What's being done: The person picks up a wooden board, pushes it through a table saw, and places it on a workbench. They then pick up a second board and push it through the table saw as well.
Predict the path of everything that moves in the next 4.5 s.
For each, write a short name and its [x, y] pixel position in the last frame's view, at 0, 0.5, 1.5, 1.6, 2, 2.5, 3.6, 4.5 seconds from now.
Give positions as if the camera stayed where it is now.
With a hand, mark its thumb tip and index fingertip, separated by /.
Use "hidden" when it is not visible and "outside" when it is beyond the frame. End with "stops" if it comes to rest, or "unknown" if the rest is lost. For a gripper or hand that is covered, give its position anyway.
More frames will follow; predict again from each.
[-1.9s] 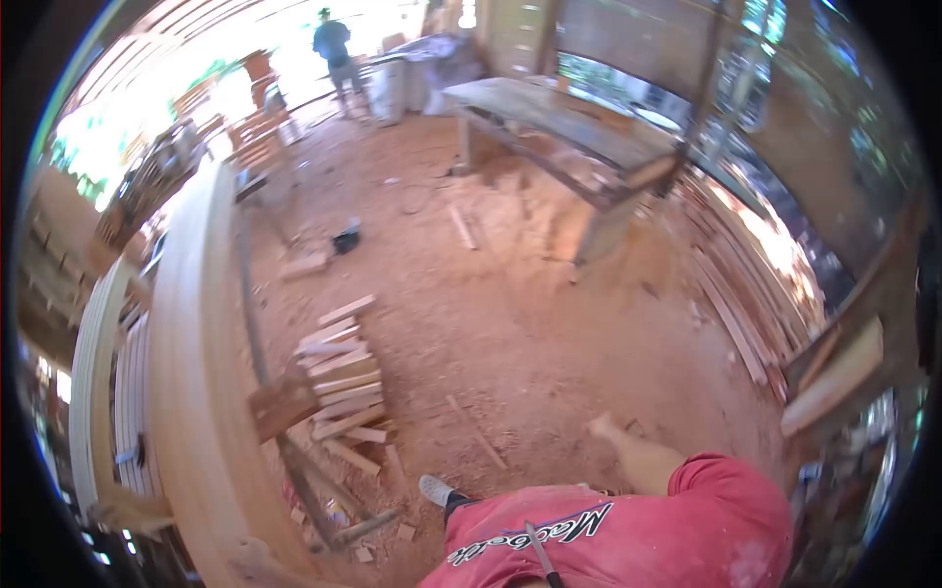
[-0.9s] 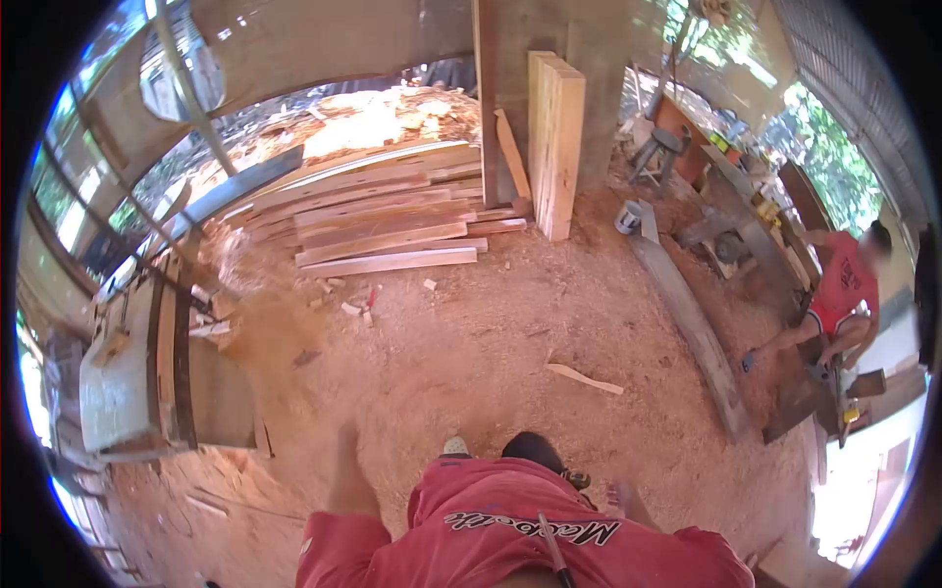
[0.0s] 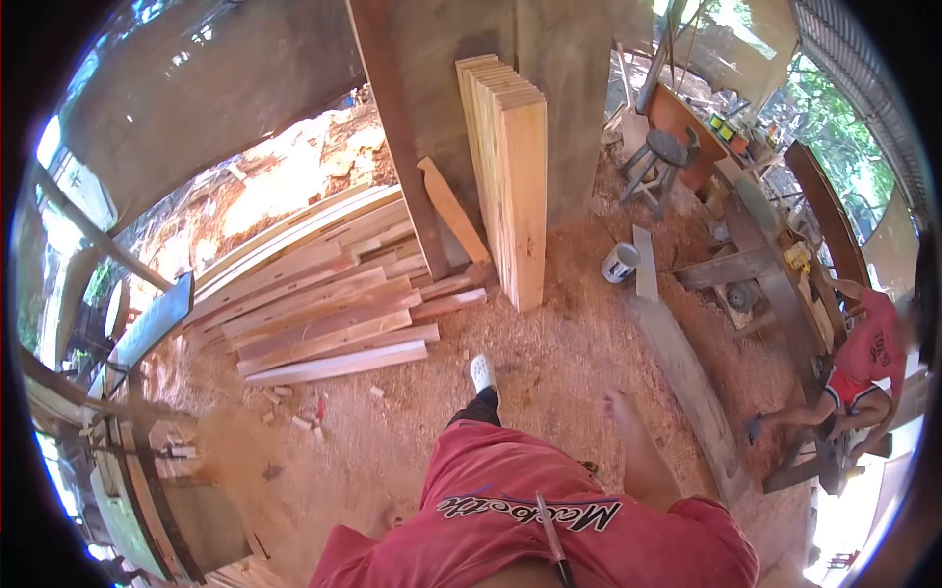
bundle of wooden boards: [520, 206] [520, 206] [525, 197] [533, 193] [521, 222] [312, 287] [151, 435] [134, 453]
left hand: [396, 500]/[400, 509] [473, 142]/[481, 156] [521, 143]/[510, 160] [554, 166]/[520, 156] [536, 220]/[499, 199] [278, 329]/[242, 338] [132, 438]/[125, 439] [143, 474]/[143, 471]
right hand: [607, 389]/[605, 393] [639, 340]/[641, 342] [550, 171]/[543, 142] [561, 178]/[549, 171] [549, 204]/[520, 177] [319, 248]/[296, 242] [130, 414]/[128, 415] [139, 455]/[137, 449]

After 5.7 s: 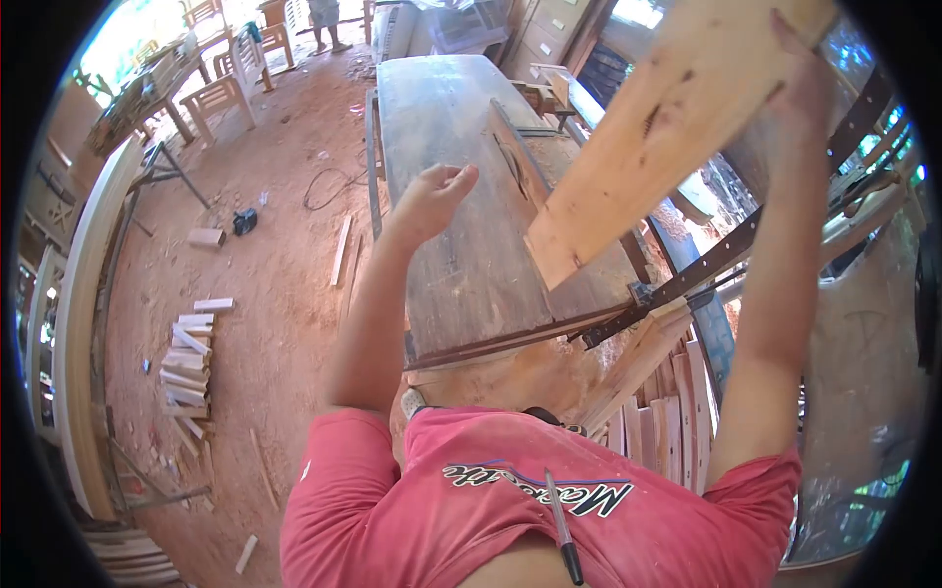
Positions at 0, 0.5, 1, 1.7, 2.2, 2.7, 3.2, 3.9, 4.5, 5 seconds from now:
wooden board with dark knots: [670, 125] [616, 100] [596, 89] [573, 99] [568, 94] [558, 100] [549, 92] [537, 71] [520, 52] [494, 22]
left hand: [476, 174]/[460, 176] [600, 213]/[574, 192] [578, 175]/[559, 157] [570, 166]/[553, 148] [566, 157]/[552, 136] [558, 146]/[544, 128] [551, 135]/[537, 122] [538, 121]/[524, 105] [522, 98]/[509, 87] [488, 92]/[473, 69]
right hand: [775, 15]/[776, 10] outside outside [591, 67]/[591, 54] [590, 60]/[587, 44] [582, 54]/[577, 38] [570, 46]/[566, 31] [552, 35]/[551, 20] [532, 22]/[530, 12] [492, 18]/[495, 10]

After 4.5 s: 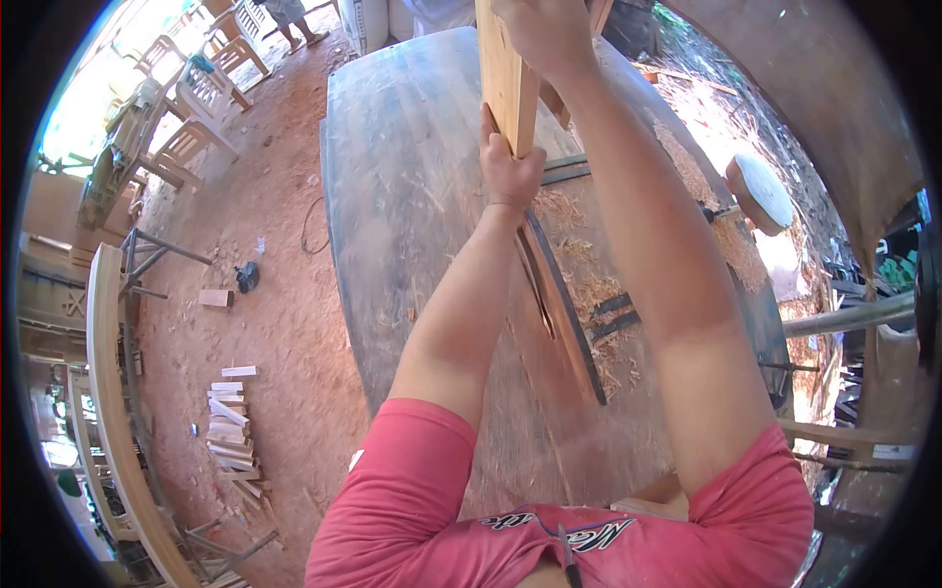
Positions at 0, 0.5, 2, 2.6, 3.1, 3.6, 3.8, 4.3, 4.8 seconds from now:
wooden board with dark knots: [508, 62] [432, 7] [304, 385] [714, 543] [732, 449] [689, 354] [673, 322] [640, 297] [636, 292]
left hand: [531, 146]/[504, 122] [464, 152]/[425, 107] [184, 429]/[191, 417] unknown
right hand: outside [415, 8]/outside outside unknown

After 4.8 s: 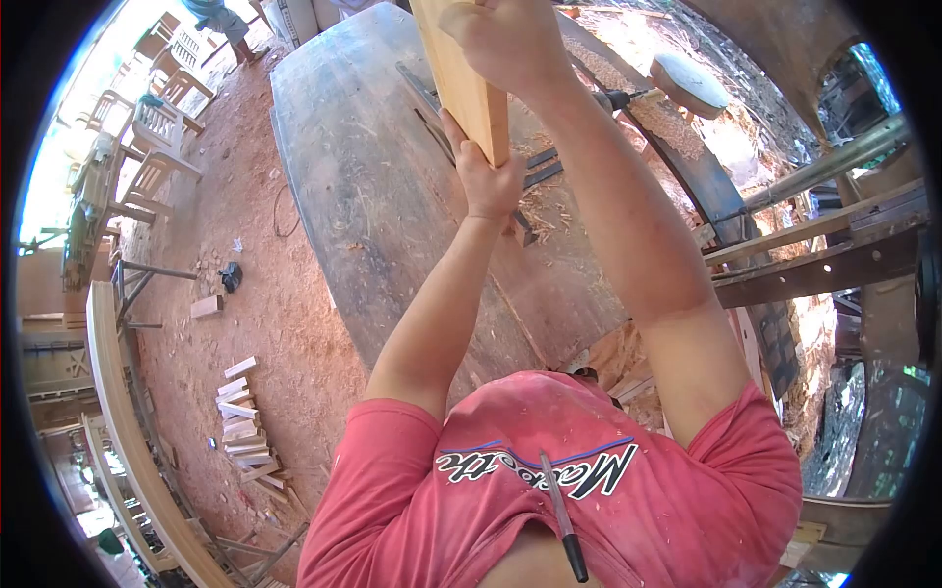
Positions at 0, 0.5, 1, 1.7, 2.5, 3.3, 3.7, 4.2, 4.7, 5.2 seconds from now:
wooden board with dark knots: [468, 76] [460, 76] [448, 71] [430, 54] [397, 10] [354, 17] [210, 100] [135, 356] [277, 507] [271, 525]
left hand: [511, 153]/[481, 122] [501, 138]/[481, 115] [488, 124]/[463, 105] [466, 97]/[438, 80] [442, 75]/[421, 66] [386, 60]/[374, 45] [316, 199]/[307, 181] [283, 441]/[267, 441] outside/[353, 584] outside
right hand: outside outside outside outside outside outside [199, 148]/[182, 90] [184, 405]/[167, 380] [276, 514]/[263, 497] [259, 496]/[260, 494]

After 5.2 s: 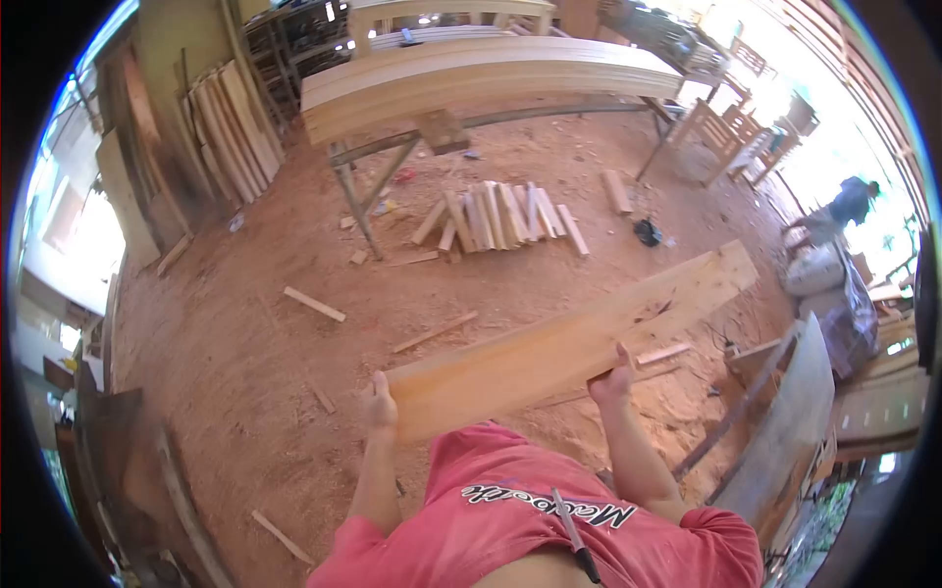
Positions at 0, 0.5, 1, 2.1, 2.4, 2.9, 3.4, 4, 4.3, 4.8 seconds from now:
wooden board with dark knots: [574, 343] [525, 309] [538, 196] [547, 150] [515, 96] [496, 57] stops
left hand: [376, 374]/[395, 383] [324, 310]/[337, 325] [414, 156]/[419, 167] [433, 101]/[433, 112] [420, 72]/[415, 76] [402, 48]/[402, 57] [382, 43]/[386, 50] [391, 42]/[390, 50] [373, 37]/[366, 45] [390, 56]/[376, 64]
right hand: [618, 344]/[604, 333] [538, 289]/[521, 287] [570, 157]/[563, 161] [571, 105]/[561, 105] [543, 58]/[534, 58] [549, 153]/[546, 160] [584, 312]/[579, 314] [595, 225]/[594, 230] [582, 265]/[579, 271] [566, 290]/[568, 299]

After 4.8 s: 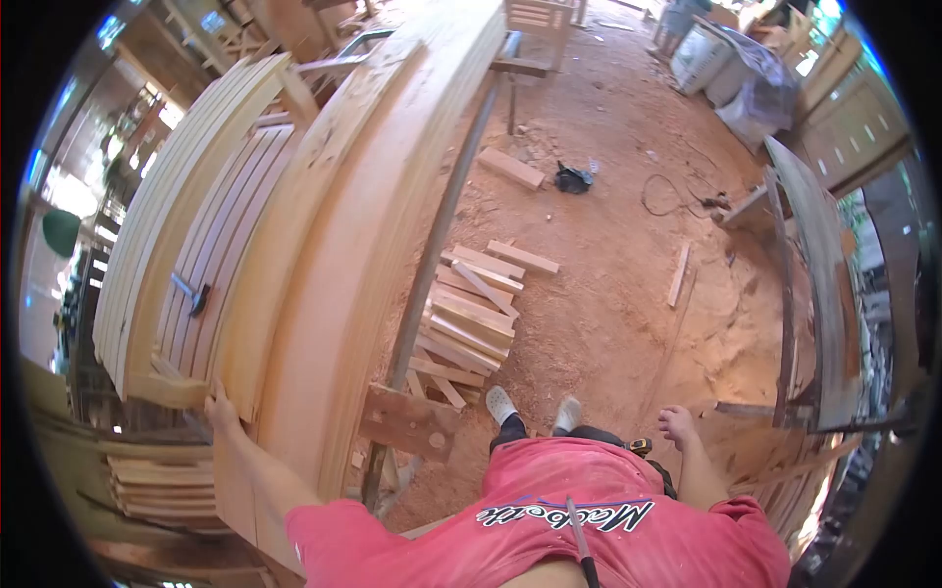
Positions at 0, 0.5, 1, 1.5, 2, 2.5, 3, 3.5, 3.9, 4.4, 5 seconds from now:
wooden board with reddish grain: hidden hidden [802, 454] [802, 454] [806, 455] [794, 465] [839, 457] [875, 442] [888, 422] [897, 364] [876, 312]
left hand: [215, 375]/[213, 387] [589, 362]/[580, 348] [724, 434]/[709, 423] [834, 454]/[825, 453] [840, 464]/[841, 452] [832, 460]/[826, 466] [864, 489]/[867, 476] [871, 452]/[863, 452] [892, 419]/[885, 418] [880, 381]/[877, 374] [871, 371]/[861, 363]
right hand: [660, 414]/[660, 410] [684, 478]/[682, 476] [655, 565]/[649, 564] [679, 580]/[674, 579] [681, 570]/[678, 568] [792, 524]/[789, 522] [853, 481]/[856, 473] unknown

